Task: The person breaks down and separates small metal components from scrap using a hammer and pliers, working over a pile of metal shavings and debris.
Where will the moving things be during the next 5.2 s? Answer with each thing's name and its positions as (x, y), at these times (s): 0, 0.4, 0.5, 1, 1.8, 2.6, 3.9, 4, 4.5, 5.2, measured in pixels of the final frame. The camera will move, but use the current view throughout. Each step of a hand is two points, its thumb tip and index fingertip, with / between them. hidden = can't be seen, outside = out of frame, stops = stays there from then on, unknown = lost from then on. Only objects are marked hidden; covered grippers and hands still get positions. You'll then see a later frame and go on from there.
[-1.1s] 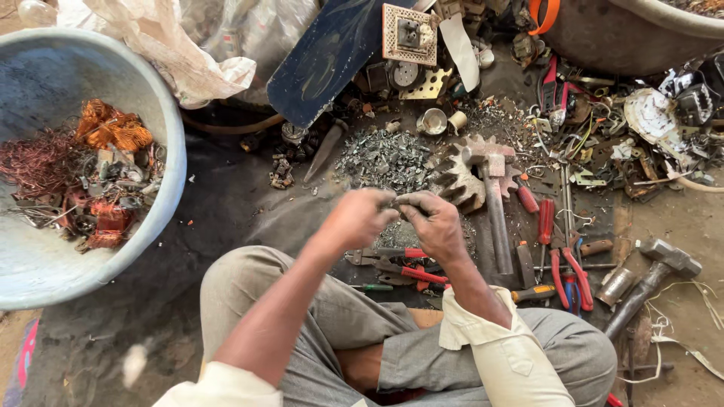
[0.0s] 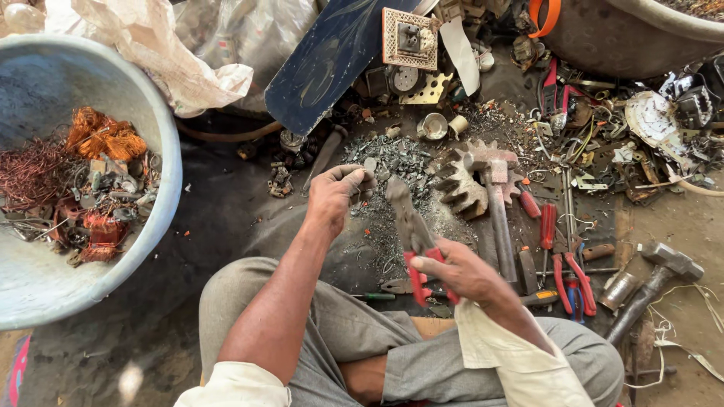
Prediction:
red-handled cutting pliers: (415, 239) (396, 226) (397, 227) (401, 230) (425, 204) (387, 237) (390, 229) (390, 229) (397, 224) (379, 237)
small metal scrap component: (369, 168) (373, 176) (374, 177) (372, 180) (368, 184) (355, 167) (348, 170) (348, 171) (373, 178) (367, 181)
left hand: (361, 171)/(365, 170) (366, 171)/(373, 172) (369, 172)/(374, 172) (370, 176)/(374, 176) (373, 183)/(378, 187) (358, 167)/(357, 155) (361, 171)/(357, 159) (360, 171)/(356, 159) (368, 181)/(370, 173) (359, 169)/(363, 173)
right hand: (414, 266)/(414, 268) (404, 264)/(395, 251) (406, 264)/(397, 253) (412, 268)/(402, 253) (409, 238)/(414, 232) (387, 278)/(389, 266) (395, 262)/(394, 251) (396, 262)/(395, 250) (382, 253)/(402, 253) (376, 246)/(370, 260)

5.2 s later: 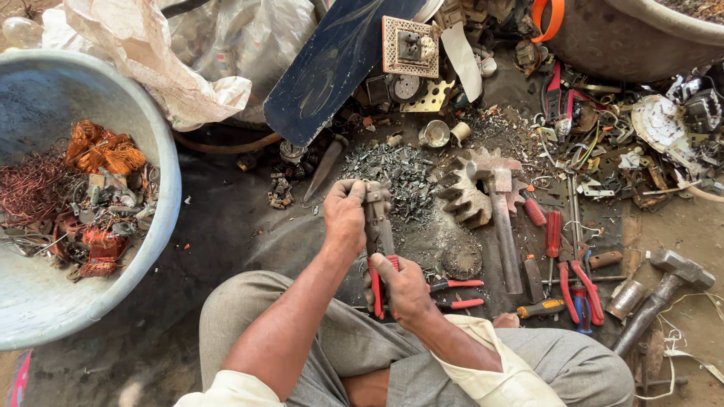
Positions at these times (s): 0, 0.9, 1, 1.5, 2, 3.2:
red-handled cutting pliers: (381, 246) (391, 232) (388, 233) (385, 236) (387, 235) (387, 241)
right hand: (378, 256)/(372, 270) (387, 252)/(398, 258) (385, 255)/(396, 264) (381, 260)/(392, 264) (382, 255)/(392, 262) (375, 249)/(378, 265)

